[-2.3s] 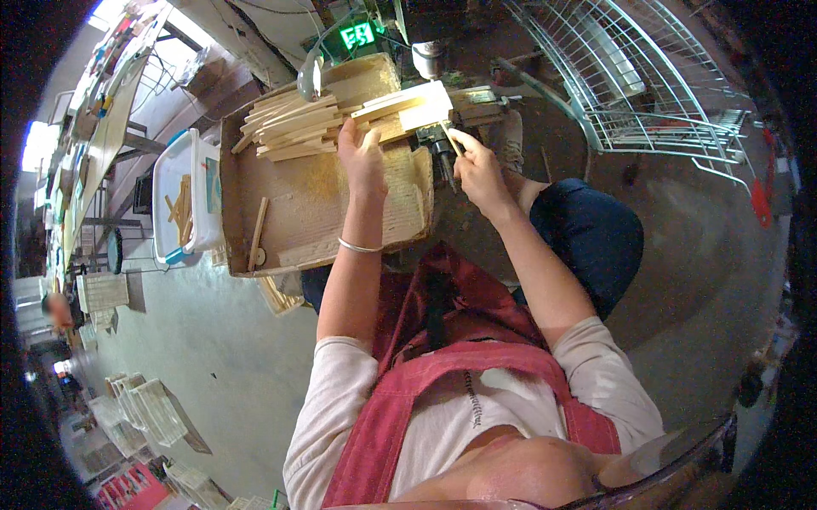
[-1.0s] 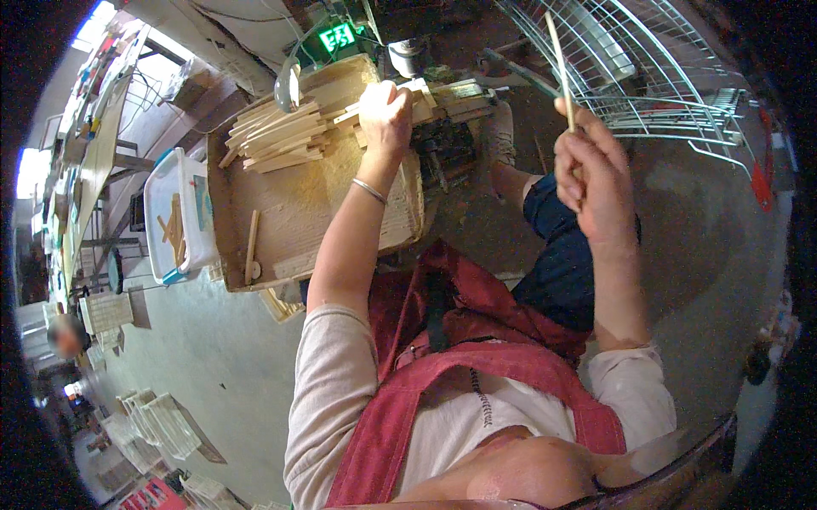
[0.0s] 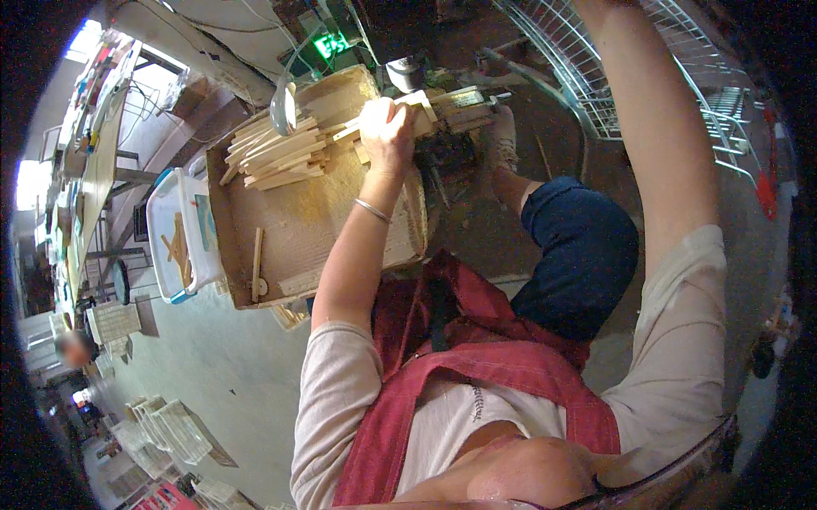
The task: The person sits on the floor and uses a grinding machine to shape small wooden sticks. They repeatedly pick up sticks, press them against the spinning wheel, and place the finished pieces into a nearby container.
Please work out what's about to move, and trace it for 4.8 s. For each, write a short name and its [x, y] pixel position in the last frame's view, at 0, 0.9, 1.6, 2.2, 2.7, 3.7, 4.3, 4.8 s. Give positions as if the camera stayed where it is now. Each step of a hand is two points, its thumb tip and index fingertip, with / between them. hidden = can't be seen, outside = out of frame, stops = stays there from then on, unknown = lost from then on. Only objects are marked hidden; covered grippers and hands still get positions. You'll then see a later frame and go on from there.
long thin wooden stick: hidden hidden hidden [577, 44] [513, 37] [557, 16] [563, 32] [560, 32]
metal machine lever with black grip: hidden hidden hidden [535, 60] [489, 44] hidden hidden hidden
left hand: [410, 114]/[404, 119] [406, 114]/[402, 119] [407, 113]/[402, 118] [406, 112]/[403, 118] [402, 113]/[401, 117] [397, 120]/[396, 120] [365, 153]/[359, 132] [361, 157]/[360, 138]

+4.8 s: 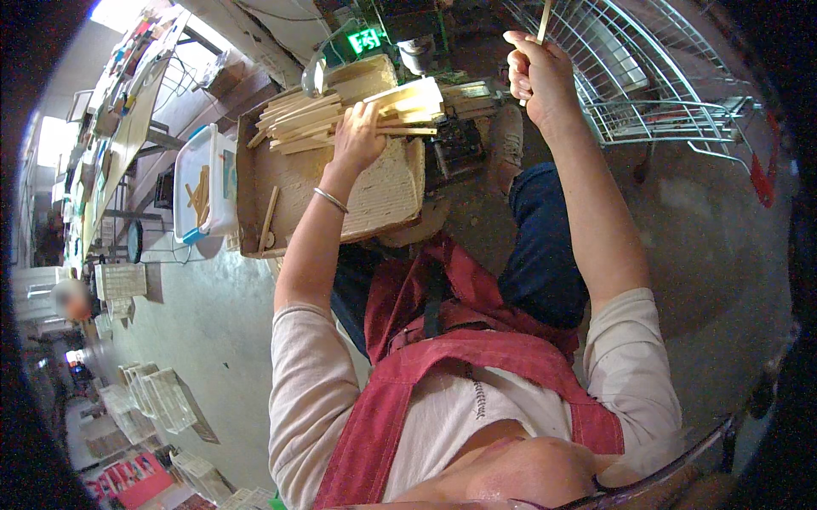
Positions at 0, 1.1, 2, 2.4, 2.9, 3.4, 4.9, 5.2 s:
long thin wooden stick: [545, 23] [543, 13] [542, 19] [545, 18] [527, 20] [379, 112] [402, 139] [397, 131]
bunch of flat wooden sticks: [394, 105] [197, 191] hidden hidden hidden hidden hidden hidden
bunch of flat wooden sticks: hidden hidden [323, 139] [316, 140] [302, 144] [399, 217] [431, 221] [435, 221]
left hand: [378, 131]/[379, 114] [196, 181]/[171, 174] [305, 148]/[305, 134] [307, 147]/[306, 139] [302, 149]/[298, 144] [392, 194]/[416, 185] [419, 193]/[443, 190] [414, 186]/[448, 188]
right hand: [511, 37]/[511, 39] [512, 32]/[513, 40] [507, 39]/[509, 43] [511, 39]/[516, 47] [493, 46]/[486, 50] [387, 149]/[399, 163] [405, 182]/[423, 185] [405, 179]/[420, 184]

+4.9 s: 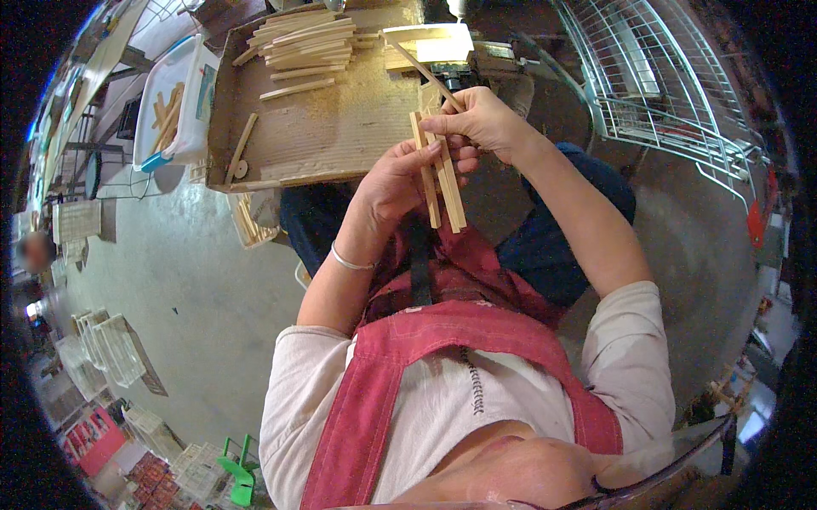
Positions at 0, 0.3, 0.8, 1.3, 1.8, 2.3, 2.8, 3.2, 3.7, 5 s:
long thin wooden stick: [429, 76] [425, 67] [439, 61] [451, 47] [456, 86] [439, 86] [469, 83] [466, 80] [443, 77] [455, 66]
bunch of flat wooden sticks: [439, 172] [443, 173] [438, 157] [438, 135] [401, 125] [385, 132] [383, 132] [386, 83] [380, 56] [422, 35]
left hand: [436, 138]/[460, 141] [433, 130]/[465, 140] [429, 130]/[458, 138] [439, 158]/[446, 162] [404, 149]/[414, 150] [390, 156]/[399, 158] [386, 156]/[396, 159] [377, 103]/[369, 109] [367, 75]/[357, 75] [435, 42]/[422, 17]
right hand: [423, 123]/[440, 130] [423, 120]/[437, 129] [429, 104]/[447, 117] [437, 91]/[456, 107] [463, 111]/[453, 103] [451, 103]/[446, 86] [465, 103]/[466, 85] [466, 101]/[465, 84] [453, 103]/[446, 87] [464, 99]/[462, 84]

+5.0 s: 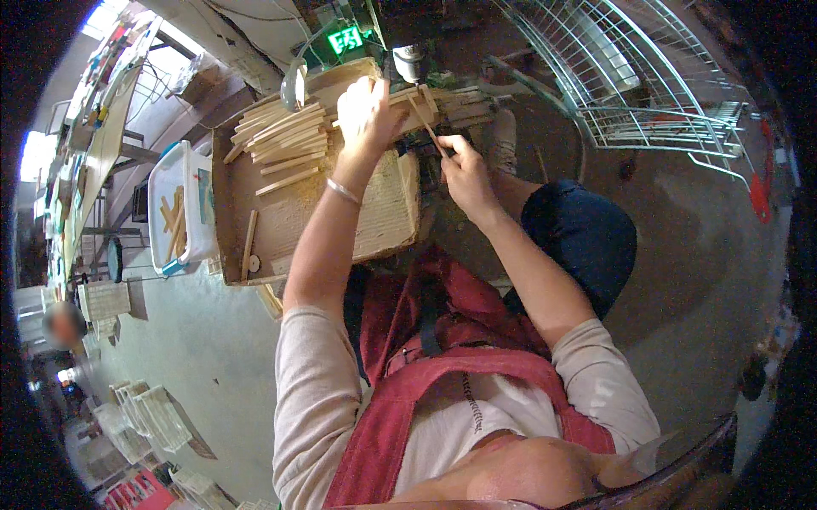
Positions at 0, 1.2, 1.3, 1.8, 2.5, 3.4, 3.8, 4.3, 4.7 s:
long thin wooden stick: [428, 127] [440, 138] [442, 139] [433, 128] [600, 53] hidden hidden hidden [620, 23]
bunch of flat wooden sticks: [389, 102] [373, 108] stops
left hand: [403, 106]/[384, 84] [359, 127]/[347, 111] [370, 118]/[353, 104] [408, 100]/[399, 97] [412, 107]/[407, 110] stops
right hand: [443, 159]/[438, 144] [448, 158]/[442, 143] [449, 157]/[444, 142] [449, 159]/[444, 145] [566, 77]/[571, 106] outside outside outside [590, 7]/[574, 35]

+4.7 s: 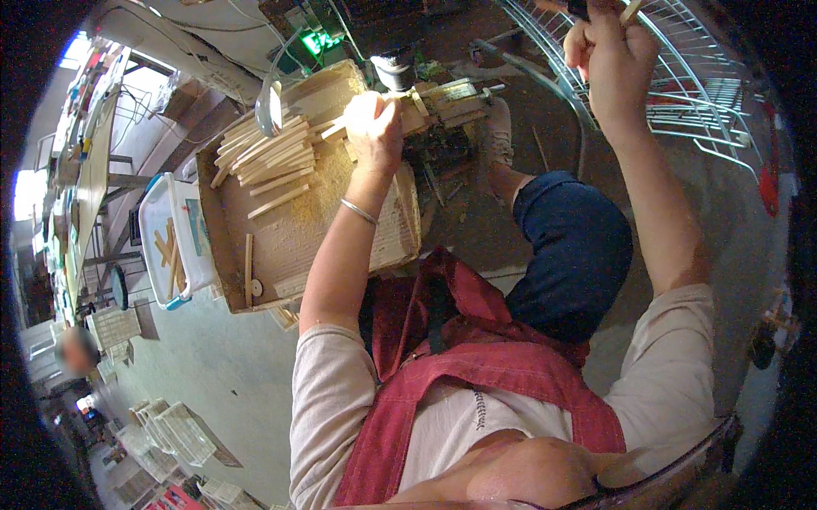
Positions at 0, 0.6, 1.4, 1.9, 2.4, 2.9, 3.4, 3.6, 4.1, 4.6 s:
long thin wooden stick: [631, 13] [582, 40] [508, 27] [588, 26] [599, 26] [566, 31] [589, 27] [589, 22] [517, 17] [395, 191]
bunch of flat wooden sticks: [359, 116] [360, 116] [358, 118] [356, 120] [362, 114] [385, 122] [373, 124] [373, 124] [353, 161] [402, 272]
single flat wooden stick: hidden hidden hidden hidden hidden hidden [286, 288] [266, 310] stops
metal machine lever with black grip: [569, 8] [531, 46] [483, 31] [537, 43] hidden hidden hidden hidden hidden hidden
left hand: [397, 110]/[396, 113] [397, 109]/[395, 113] [394, 109]/[393, 111] [400, 106]/[395, 111] [391, 104]/[389, 106] [378, 132]/[380, 125] [283, 260]/[283, 236] [328, 180]/[324, 154] [361, 175]/[353, 170] [362, 242]/[359, 210]
right hand: outside/[578, 26] [556, 54]/[537, 56] [495, 41]/[489, 42] [564, 38]/[545, 53] [548, 33]/[522, 39] [519, 58]/[497, 63] [542, 51]/[519, 56] [537, 50]/[515, 56] [496, 87]/[484, 97] [403, 255]/[408, 266]

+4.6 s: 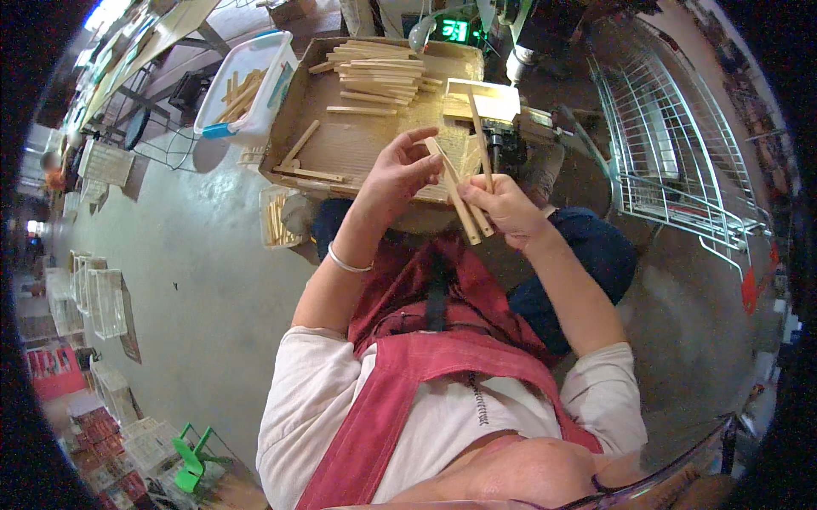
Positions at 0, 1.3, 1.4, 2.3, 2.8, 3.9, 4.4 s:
long thin wooden stick: [481, 138] [486, 155] [481, 158] [476, 163] [460, 193] [507, 137] [485, 136]
bunch of flat wooden sticks: [460, 191] [463, 195] [460, 196] [461, 208] [457, 206] [422, 189] [421, 181]
left hand: [438, 157]/[443, 140] [443, 168]/[454, 159] [444, 171]/[453, 162] [445, 196]/[455, 197] [445, 192]/[450, 194] [415, 181]/[417, 183] [414, 174]/[417, 176]
right hand: [459, 188]/[455, 201] [461, 197]/[459, 205] [459, 198]/[459, 207] [455, 194]/[452, 206] [449, 211]/[455, 214] [502, 154]/[505, 138] [498, 152]/[494, 135]

